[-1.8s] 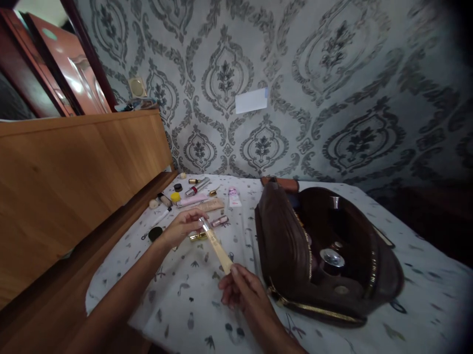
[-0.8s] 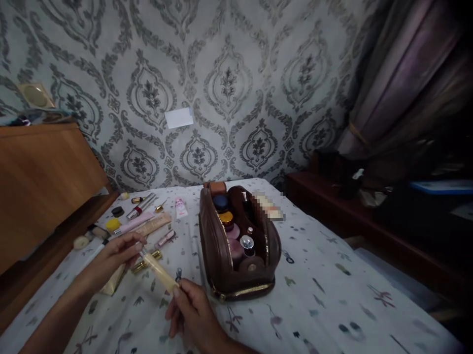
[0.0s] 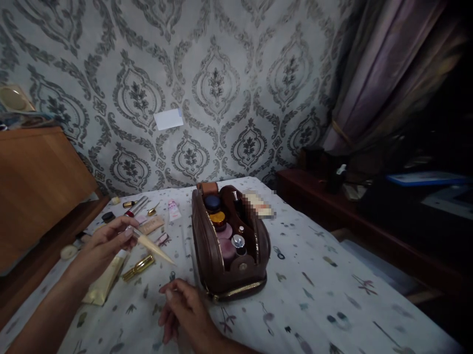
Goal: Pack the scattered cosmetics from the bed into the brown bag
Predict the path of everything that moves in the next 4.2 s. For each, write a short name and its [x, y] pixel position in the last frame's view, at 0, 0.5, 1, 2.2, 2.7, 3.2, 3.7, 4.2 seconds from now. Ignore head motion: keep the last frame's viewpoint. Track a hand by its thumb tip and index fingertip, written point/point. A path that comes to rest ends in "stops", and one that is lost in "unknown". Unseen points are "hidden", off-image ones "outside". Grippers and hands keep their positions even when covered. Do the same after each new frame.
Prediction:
slim beige tube with silver cap: [152, 246] [177, 215] [231, 204] [242, 217] [243, 221] [242, 221] [246, 217] [246, 216]
left hand: [133, 229]/[137, 226] [157, 199]/[156, 195] [218, 187]/[223, 186] [242, 210]/[244, 205] [242, 211]/[244, 208] [240, 211]/[243, 209] [239, 213]/[244, 204] [230, 206]/[239, 198]
right hand: [169, 287]/[160, 295] [167, 288]/[159, 297] [166, 287]/[159, 298] [165, 288]/[156, 297] [164, 291]/[156, 300] [163, 293]/[154, 304] stops

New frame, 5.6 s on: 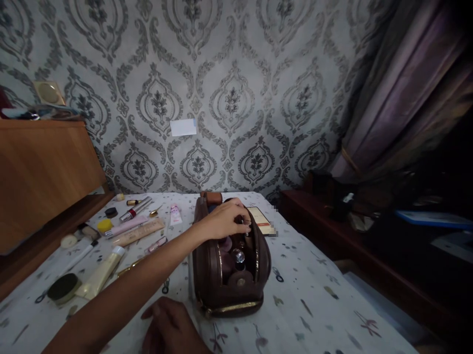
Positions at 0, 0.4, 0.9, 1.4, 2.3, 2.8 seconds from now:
slim beige tube with silver cap: [248, 238] [247, 237] [246, 236] [247, 235] [242, 229] [242, 231]
left hand: [247, 230]/[249, 226] [245, 229]/[250, 226] [245, 228]/[249, 226] [246, 230]/[249, 222] [234, 216]/[243, 216] [233, 216]/[244, 217]

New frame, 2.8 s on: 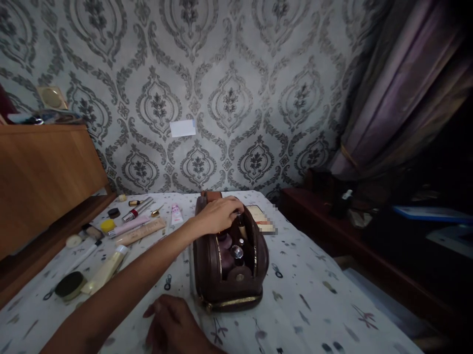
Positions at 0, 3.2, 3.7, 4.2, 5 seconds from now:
foundation bottle with black cap: [92, 231] hidden hidden hidden [135, 252]
right hand: [158, 297]/[144, 313] [131, 275]/[124, 277] [133, 283]/[125, 281] [133, 279]/[127, 287] [136, 259]/[134, 262]

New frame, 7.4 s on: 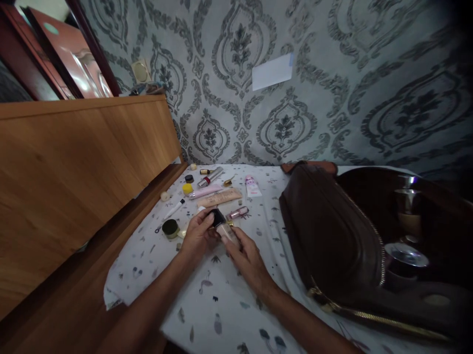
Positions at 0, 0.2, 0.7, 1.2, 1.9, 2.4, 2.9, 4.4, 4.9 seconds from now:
foundation bottle with black cap: [223, 227] [224, 228] [225, 230] [229, 235] [235, 231] [236, 231] [246, 228] [252, 228] [251, 229]
small pink and white tube: [252, 187] [252, 187] [252, 187] [252, 187] [252, 187] [252, 187] [252, 187] [252, 183] [242, 186]
left hand: [216, 214]/[216, 210] [218, 216]/[218, 212] [218, 218]/[219, 213] [221, 218]/[225, 214] [216, 202]/[216, 197] [203, 196]/[202, 195] [260, 201]/[264, 196] [252, 191]/[253, 187] [231, 198]/[235, 198]
right hand: [223, 236]/[221, 237] [224, 237]/[222, 238] [223, 238]/[223, 240] [223, 236]/[222, 235] [227, 233]/[225, 227] [228, 233]/[226, 228] [241, 225]/[238, 224] [246, 224]/[244, 226] [247, 224]/[243, 223]

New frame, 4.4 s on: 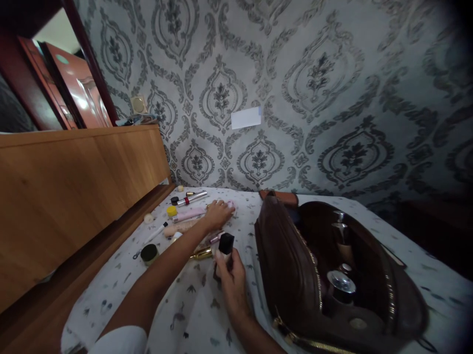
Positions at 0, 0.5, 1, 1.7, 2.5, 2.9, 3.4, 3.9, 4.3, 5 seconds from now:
foundation bottle with black cap: [224, 254] [222, 255] [222, 252] [219, 256] [216, 272] [250, 304] hidden outside [448, 244] [324, 233]
brown leather cosmetics bag: [335, 277] [335, 277] [335, 277] [335, 277] [335, 277] [335, 277] [335, 277] [341, 286] [344, 286] [330, 278]
left hand: [231, 215]/[232, 211] [209, 222]/[214, 223] [216, 265]/[221, 255] [216, 275]/[214, 257] [214, 283]/[212, 262] [241, 318]/[239, 280] outside/[362, 320] [313, 310]/[331, 296] [307, 307]/[329, 298] [301, 313]/[327, 309]
right hand: [218, 250]/[218, 251] [218, 249]/[217, 249] [219, 248]/[218, 236] [228, 244]/[216, 239] [217, 275]/[218, 252] [248, 334]/[245, 285] unknown

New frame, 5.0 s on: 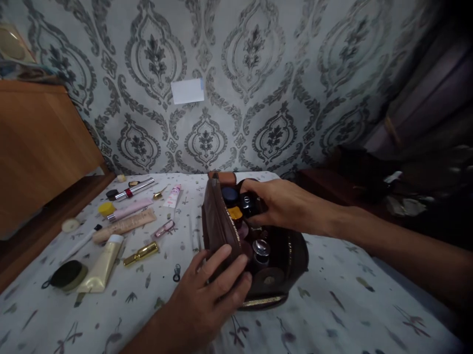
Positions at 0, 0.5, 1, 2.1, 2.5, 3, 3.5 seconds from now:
foundation bottle with black cap: [248, 208] [242, 207] [232, 205] [238, 216] [240, 219] hidden hidden
left hand: [229, 289]/[248, 277] [230, 298]/[249, 281] [227, 289]/[245, 285] [225, 292]/[242, 286] [226, 291]/[244, 283] [228, 292]/[246, 282] [185, 241]/[193, 232]
right hand: [251, 215]/[240, 199] [247, 215]/[232, 204] [232, 215]/[221, 204] [237, 232]/[226, 222] [247, 210]/[236, 208] [277, 256]/[277, 272] [166, 313]/[166, 329]

